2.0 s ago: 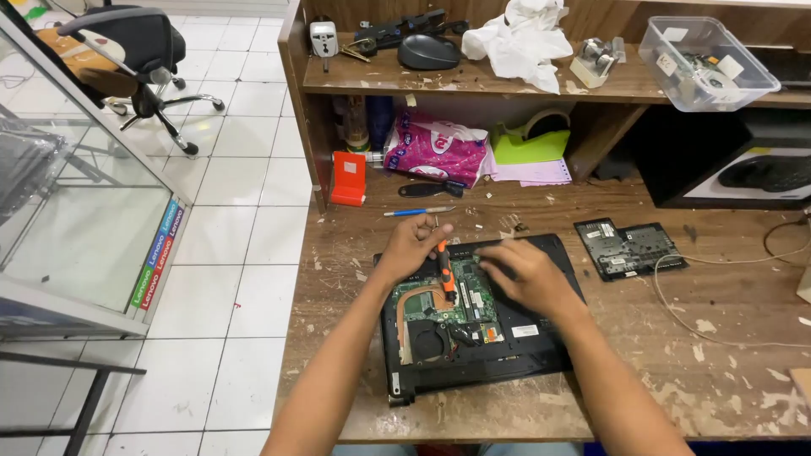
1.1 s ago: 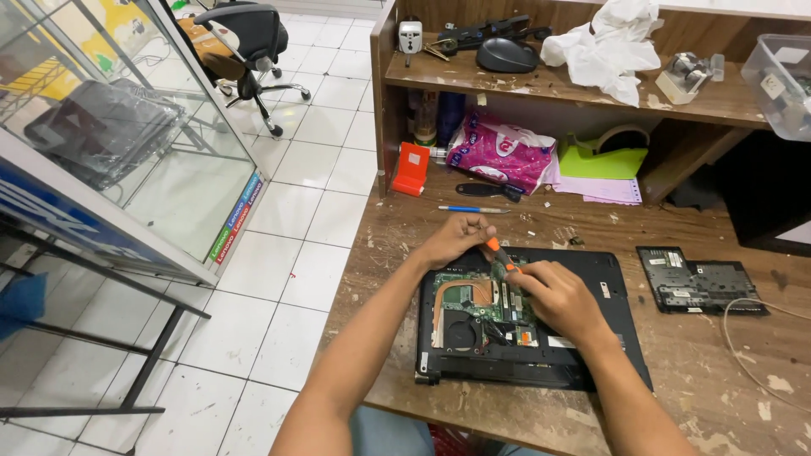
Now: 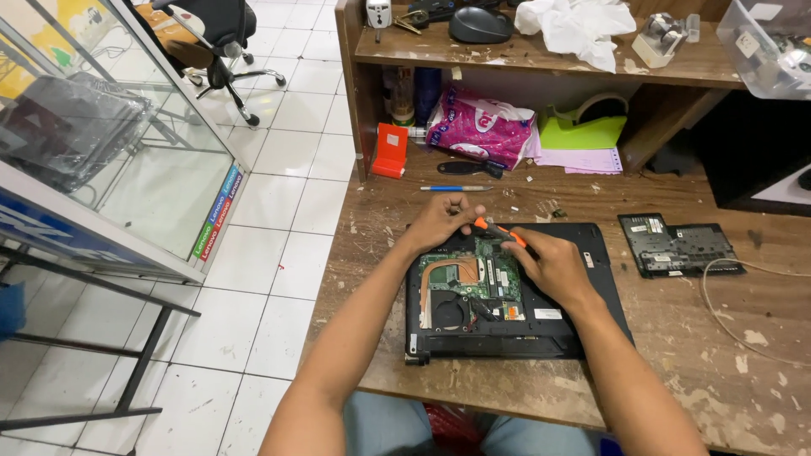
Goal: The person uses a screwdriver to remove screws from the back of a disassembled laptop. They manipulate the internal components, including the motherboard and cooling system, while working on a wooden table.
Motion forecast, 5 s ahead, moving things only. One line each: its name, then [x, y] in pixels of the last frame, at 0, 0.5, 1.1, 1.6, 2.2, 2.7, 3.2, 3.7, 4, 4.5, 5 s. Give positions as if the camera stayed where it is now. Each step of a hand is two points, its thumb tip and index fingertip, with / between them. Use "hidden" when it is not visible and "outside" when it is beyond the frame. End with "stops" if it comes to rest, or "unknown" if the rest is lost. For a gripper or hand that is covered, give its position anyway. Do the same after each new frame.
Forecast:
left hand: [484, 209]/[472, 221] [485, 210]/[477, 216] [487, 217]/[477, 218] [476, 201]/[485, 202] [485, 216]/[486, 204] [485, 216]/[486, 213] [484, 216]/[484, 218] [487, 213]/[486, 215] [484, 209]/[483, 213] [460, 185]/[462, 193] [467, 190]/[470, 186]

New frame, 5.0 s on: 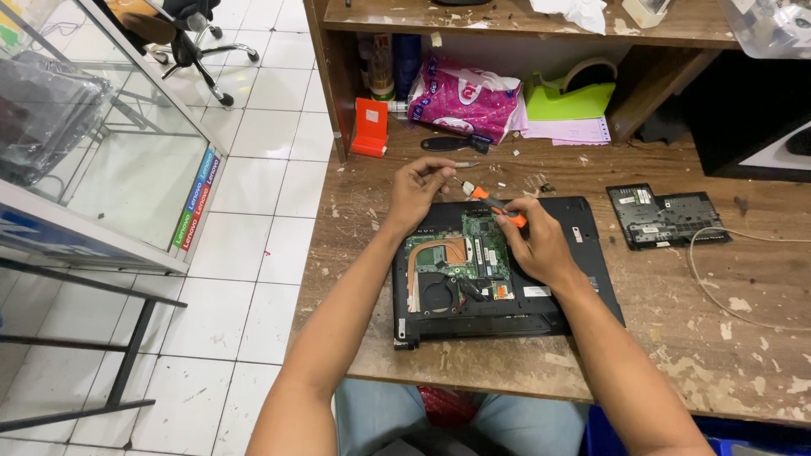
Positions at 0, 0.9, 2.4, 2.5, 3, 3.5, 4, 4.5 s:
orange and black screwdriver: [494, 203] [494, 203] [493, 203] [493, 203] [502, 224] [496, 240] [489, 245] [477, 242]
left hand: [452, 168]/[454, 163] [459, 173]/[454, 161] [458, 172]/[451, 163] [459, 172]/[452, 163] [461, 179]/[457, 170] [466, 187]/[465, 175] stops
right hand: [501, 219]/[507, 210] [501, 217]/[507, 211] [502, 216]/[506, 212] [501, 217]/[507, 211] [507, 219]/[521, 208] [504, 232]/[506, 212] [497, 242]/[493, 222] [471, 248]/[477, 241]

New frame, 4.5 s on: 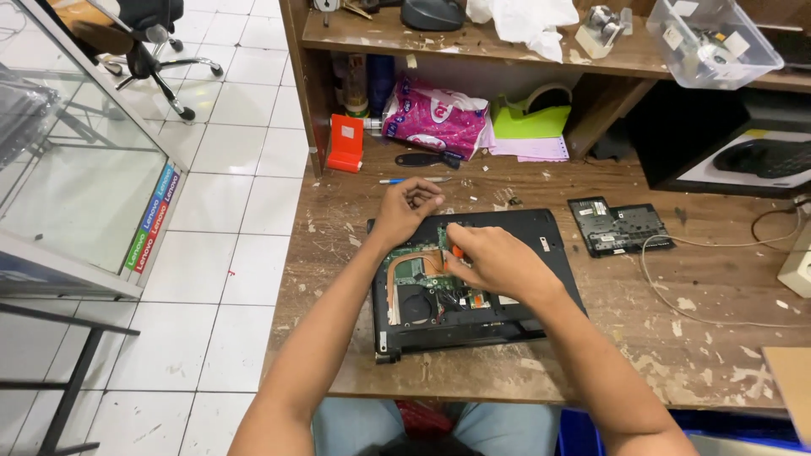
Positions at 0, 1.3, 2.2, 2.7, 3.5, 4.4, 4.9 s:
orange and black screwdriver: [456, 252] [447, 270] [451, 269] [451, 271] [454, 268] stops
right hand: [451, 258]/[456, 251] [445, 272]/[458, 266] [453, 274]/[462, 265] [455, 271]/[459, 263] [444, 261]/[472, 254] [457, 268]/[460, 258] [455, 271]/[458, 261]

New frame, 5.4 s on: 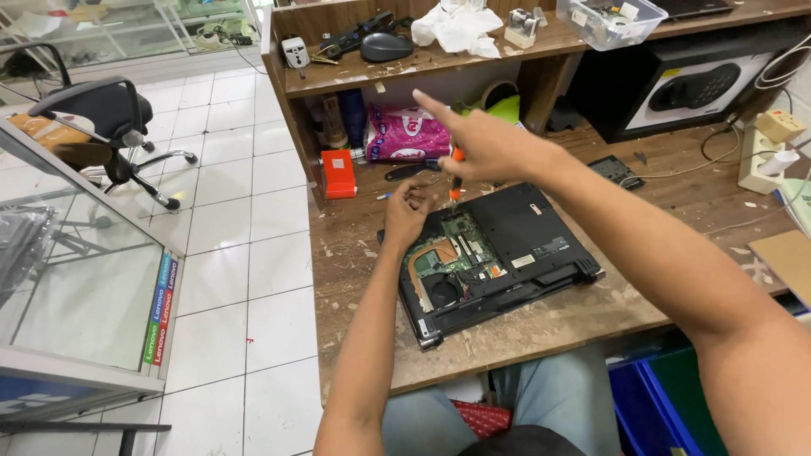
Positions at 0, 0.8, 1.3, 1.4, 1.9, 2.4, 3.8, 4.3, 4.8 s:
orange and black screwdriver: [456, 177] [421, 89] [453, 175] [464, 195] [477, 180] [474, 188] [473, 194] [482, 190] [480, 187]
right hand: [446, 165]/[419, 100] [410, 66]/outside [446, 159]/[416, 121] [455, 184]/[436, 164] [479, 175]/[477, 172] [481, 189]/[475, 177] [473, 195]/[473, 186] [489, 182]/[495, 168] [487, 179]/[493, 165]

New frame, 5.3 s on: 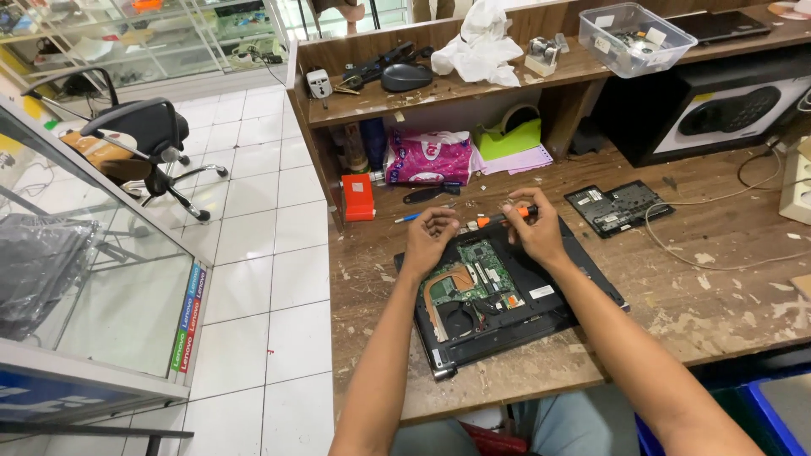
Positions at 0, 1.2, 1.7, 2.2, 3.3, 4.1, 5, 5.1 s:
orange and black screwdriver: [499, 217] [495, 216] [496, 216] [494, 219] [487, 216] stops
left hand: [459, 223]/[455, 210] [471, 222]/[463, 210] [472, 223]/[471, 218] [471, 225]/[471, 223] [459, 219]/[465, 224] [451, 215]/[457, 220] stops
right hand: [506, 207]/[510, 196] [503, 200]/[505, 208] [503, 197]/[507, 207] [502, 199]/[507, 209] [493, 195]/[502, 210] [489, 198]/[496, 213] [487, 215]/[495, 211] [486, 213]/[495, 208]

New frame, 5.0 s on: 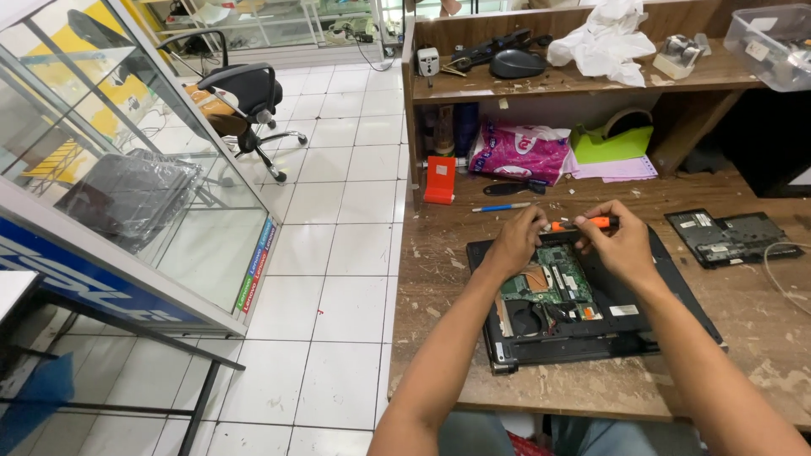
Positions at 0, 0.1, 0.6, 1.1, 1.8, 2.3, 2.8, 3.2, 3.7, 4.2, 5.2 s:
orange and black screwdriver: [572, 224] [573, 223] [576, 224] [576, 224] [586, 242] [578, 269] [573, 269] [562, 275] [562, 278] [557, 283] [556, 282]
right hand: [578, 220]/[587, 217] [578, 217]/[587, 214] [583, 219]/[591, 217] [584, 218]/[591, 218] [590, 226]/[599, 230] [577, 254]/[589, 255] [567, 254]/[582, 256] [570, 278]/[561, 270] [569, 279]/[567, 269] [560, 272]/[576, 274] [560, 275]/[572, 275]

